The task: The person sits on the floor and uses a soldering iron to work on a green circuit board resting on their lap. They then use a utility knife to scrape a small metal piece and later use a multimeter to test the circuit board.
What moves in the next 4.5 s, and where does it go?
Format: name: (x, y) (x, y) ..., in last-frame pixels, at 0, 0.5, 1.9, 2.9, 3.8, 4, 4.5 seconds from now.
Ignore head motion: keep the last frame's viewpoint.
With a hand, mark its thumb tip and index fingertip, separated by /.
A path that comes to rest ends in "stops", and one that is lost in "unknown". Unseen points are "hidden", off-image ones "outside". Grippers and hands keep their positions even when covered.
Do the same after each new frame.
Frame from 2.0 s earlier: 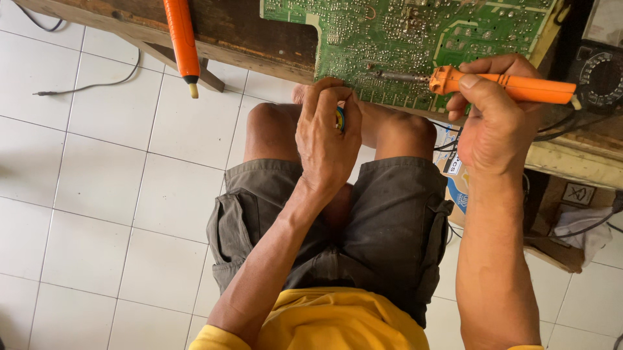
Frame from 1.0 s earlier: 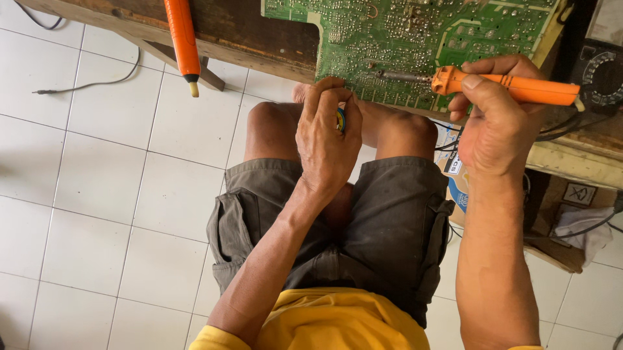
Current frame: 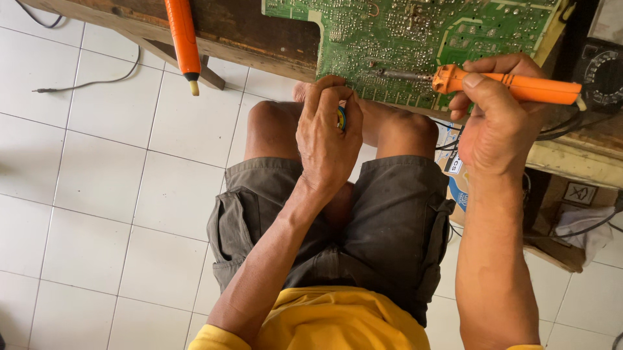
orange soldering iron: (474, 83) (477, 83) (477, 83) (476, 83) (506, 81) (571, 94) (572, 117)
blue and yellow solder wire spool: (341, 118) (340, 118) (343, 116) (346, 114) (284, 152) (266, 152) (270, 151)
left hand: (351, 105)/(351, 100) (351, 105)/(351, 100) (355, 104)/(356, 100) (358, 101)/(359, 98) (297, 139)/(297, 137) (279, 143)/(275, 147) (281, 145)/(280, 143)
right hand: (473, 87)/(477, 79) (475, 89)/(480, 81) (476, 89)/(481, 81) (475, 88)/(478, 81) (513, 84)/(515, 77) (585, 106)/(584, 94) (583, 131)/(594, 117)

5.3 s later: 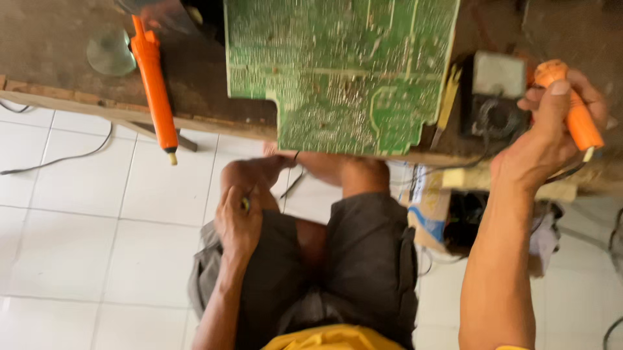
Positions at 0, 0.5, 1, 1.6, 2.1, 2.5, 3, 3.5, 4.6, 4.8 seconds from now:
orange soldering iron: (556, 84) (428, 154) (405, 161) (394, 167) (388, 180) (384, 179) stops
right hand: (557, 90)/(564, 87) (422, 168)/(439, 155) (412, 161)/(414, 160) (391, 177)/(402, 169) (387, 183)/(395, 182) (384, 179)/(389, 180) stops

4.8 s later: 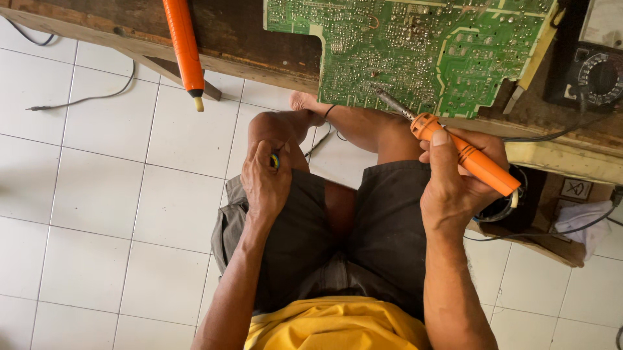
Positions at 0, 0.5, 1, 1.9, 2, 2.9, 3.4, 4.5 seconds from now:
orange soldering iron: (443, 140) (445, 142) (442, 141) (511, 151) (586, 157) outside hidden hidden
left hand: (283, 154)/(283, 155) (284, 153)/(282, 156) (283, 154)/(282, 155) (284, 155)/(282, 156) (284, 158)/(282, 161) (279, 155)/(276, 152) (290, 156)/(288, 156) (220, 9)/(208, 1)
right hand: (445, 139)/(448, 142) (447, 140)/(453, 147) (443, 138)/(449, 141) (518, 159)/(526, 160) (593, 168)/(598, 169) outside (588, 95)/(574, 99) (264, 109)/(265, 109)

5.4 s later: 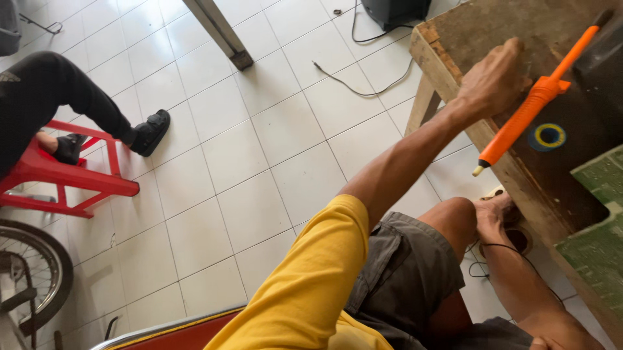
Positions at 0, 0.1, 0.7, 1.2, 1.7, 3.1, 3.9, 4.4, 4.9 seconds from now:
chipped round magnifying lens: (523, 81) (516, 66) (529, 308) (589, 294) (601, 312) stops
left hand: (542, 83)/(526, 56) (532, 69)/(519, 43) (551, 329)/(584, 301) (523, 262)/(525, 230) (476, 238)/(473, 218) stops
right hand: (464, 198)/(491, 190) (527, 290)/(537, 275) (571, 339)/(579, 323) (613, 326)/(608, 317) (609, 337)/(614, 335) (609, 338)/(613, 337) (608, 335)/(612, 334) (609, 337)/(614, 334) (611, 339)/(615, 338)

